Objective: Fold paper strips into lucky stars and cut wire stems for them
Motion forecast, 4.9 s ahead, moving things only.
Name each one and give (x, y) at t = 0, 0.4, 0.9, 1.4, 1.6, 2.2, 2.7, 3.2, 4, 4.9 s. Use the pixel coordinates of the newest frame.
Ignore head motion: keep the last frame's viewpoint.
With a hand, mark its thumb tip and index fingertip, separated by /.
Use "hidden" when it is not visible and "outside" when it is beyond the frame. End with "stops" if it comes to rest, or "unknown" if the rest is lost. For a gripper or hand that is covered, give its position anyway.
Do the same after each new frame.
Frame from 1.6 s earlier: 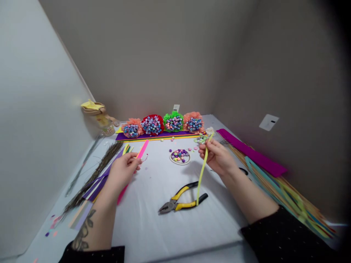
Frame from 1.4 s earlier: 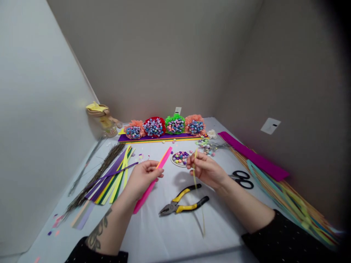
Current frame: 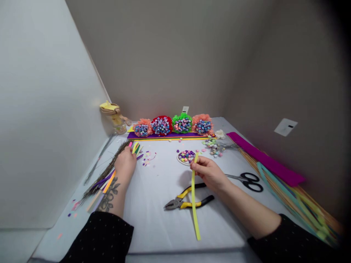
pink paper strip: (124, 158) (126, 151) (117, 166) stops
yellow paper strip: (194, 197) (194, 196) (193, 195) (194, 193) (193, 194) (193, 194) (193, 193) (204, 172) (217, 171) (214, 161)
purple paper strip: (138, 157) (138, 157) (138, 157) (129, 180) (129, 183) (130, 182) (130, 182) (131, 185) hidden (155, 166)
left hand: (135, 154)/(132, 152) (133, 154)/(131, 153) (135, 153)/(134, 155) (139, 155)/(136, 158) (139, 157)/(136, 157) (137, 154)/(132, 152) (137, 154)/(135, 154) (143, 155)/(139, 154) unknown
right hand: (191, 165)/(193, 167) (191, 165)/(193, 167) (191, 165)/(192, 166) (192, 164)/(193, 165) (192, 164)/(193, 166) (192, 164)/(193, 166) (192, 163)/(193, 166) (214, 150)/(214, 151) (224, 163)/(220, 159) (217, 146)/(221, 148)

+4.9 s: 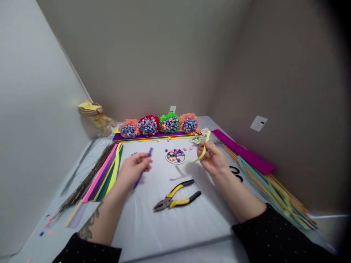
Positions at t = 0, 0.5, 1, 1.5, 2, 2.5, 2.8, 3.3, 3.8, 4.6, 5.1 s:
yellow paper strip: (200, 158) (198, 190) (179, 212) (143, 198) (145, 191) (150, 209) (150, 211) stops
yellow paper strip: (202, 155) (198, 190) (180, 212) (145, 198) (146, 192) (150, 209) (150, 211) stops
purple paper strip: (143, 168) (146, 160) stops
yellow and black pliers: (174, 199) (174, 199) (174, 199) (174, 199) (187, 173) (212, 166) stops
left hand: (151, 161)/(151, 159) (180, 179)/(192, 185) (173, 173)/(174, 173) (156, 161)/(157, 162) (152, 156)/(152, 155) (168, 170)/(167, 172) (169, 172)/(169, 172) (169, 173)/(171, 169) (169, 173)/(171, 171) stops
right hand: (202, 144)/(206, 146) (190, 153)/(193, 150) (169, 179)/(175, 171) (165, 172)/(163, 168) (185, 176)/(181, 171) (179, 159)/(178, 158) (171, 167)/(172, 168) (172, 168)/(172, 171) stops

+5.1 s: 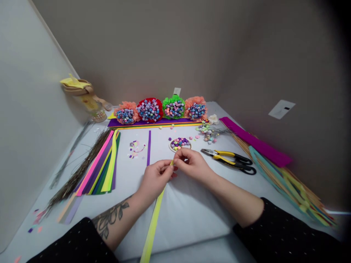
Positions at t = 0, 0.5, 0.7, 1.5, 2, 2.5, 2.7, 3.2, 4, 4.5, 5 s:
yellow paper strip: (156, 210) (158, 195) (157, 195) (152, 175) (154, 175) (154, 173) (158, 180) (184, 178) (180, 177) (183, 183) (182, 188)
yellow paper strip: (156, 210) (158, 195) (157, 195) (152, 175) (154, 175) (154, 173) (158, 180) (184, 178) (180, 177) (183, 183) (182, 188)
left hand: (176, 165)/(177, 164) (174, 165)/(179, 167) (173, 162)/(179, 166) (162, 168)/(163, 169) (159, 169)/(162, 169) (161, 163)/(163, 164) (164, 162)/(167, 164) (170, 159)/(170, 161) (164, 156)/(164, 157) (165, 161)/(165, 164) (164, 163)/(167, 164)
right hand: (176, 161)/(176, 163) (181, 152)/(183, 155) (181, 151)/(184, 154) (182, 157)/(177, 156) (182, 156)/(181, 161) (177, 155)/(177, 157) (175, 155)/(177, 159) (171, 158)/(172, 162) (169, 163)/(171, 169) (168, 166)/(170, 169) (170, 163)/(172, 167)

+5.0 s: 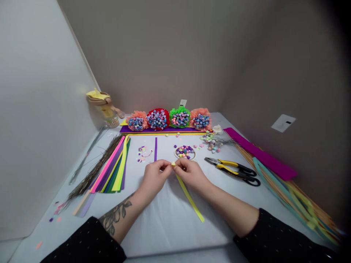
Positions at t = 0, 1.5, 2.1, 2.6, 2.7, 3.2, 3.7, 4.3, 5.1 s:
yellow paper strip: (186, 192) (189, 188) (182, 189) (186, 191) (187, 191) (183, 191) (177, 195) (169, 174) (174, 165)
yellow paper strip: (186, 192) (189, 188) (182, 189) (186, 191) (187, 191) (183, 191) (177, 195) (169, 174) (174, 165)
left hand: (170, 167)/(173, 169) (171, 168)/(170, 172) (169, 167)/(168, 170) (172, 169)/(172, 173) (173, 169)/(173, 173) (171, 169)/(168, 173) (167, 166)/(165, 170) (164, 164)/(165, 166) (168, 168)/(170, 173)
right hand: (175, 168)/(177, 172) (175, 167)/(177, 171) (175, 171)/(171, 170) (176, 169)/(171, 178) (176, 168)/(172, 178) (174, 169)/(174, 171) (175, 180)/(168, 185) (168, 177)/(171, 183) (173, 164)/(179, 165)

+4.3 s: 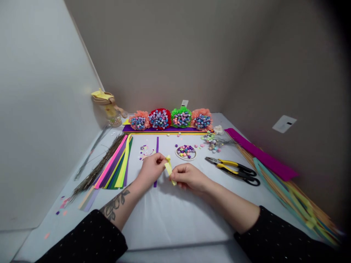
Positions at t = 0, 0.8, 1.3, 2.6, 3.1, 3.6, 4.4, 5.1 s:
yellow paper strip: (170, 172) (175, 163) (176, 162) (178, 157) (184, 158) (182, 154) (182, 156) (182, 158)
yellow paper strip: (170, 172) (175, 163) (176, 162) (178, 157) (184, 158) (182, 154) (182, 156) (182, 158)
left hand: (166, 162)/(166, 164) (170, 166)/(171, 171) (176, 167)/(175, 173) (172, 166)/(172, 171) (173, 171)/(175, 174) (171, 170)/(172, 175) (170, 170)/(173, 174) (173, 167)/(172, 172)
right hand: (169, 175)/(172, 181) (174, 162)/(180, 164) (176, 165)/(177, 161) (175, 170)/(179, 170) (179, 160)/(182, 163) (175, 168)/(176, 168) (176, 164)/(180, 168) (175, 168)/(175, 166)

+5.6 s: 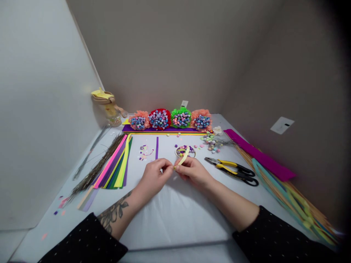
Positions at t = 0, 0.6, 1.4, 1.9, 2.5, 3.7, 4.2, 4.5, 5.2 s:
yellow paper strip: (184, 157) (182, 155) (172, 155) (173, 156) (172, 158) (171, 155) (174, 155) (178, 154) (176, 156)
yellow paper strip: (184, 157) (182, 155) (172, 155) (173, 156) (172, 158) (171, 155) (174, 155) (178, 154) (176, 156)

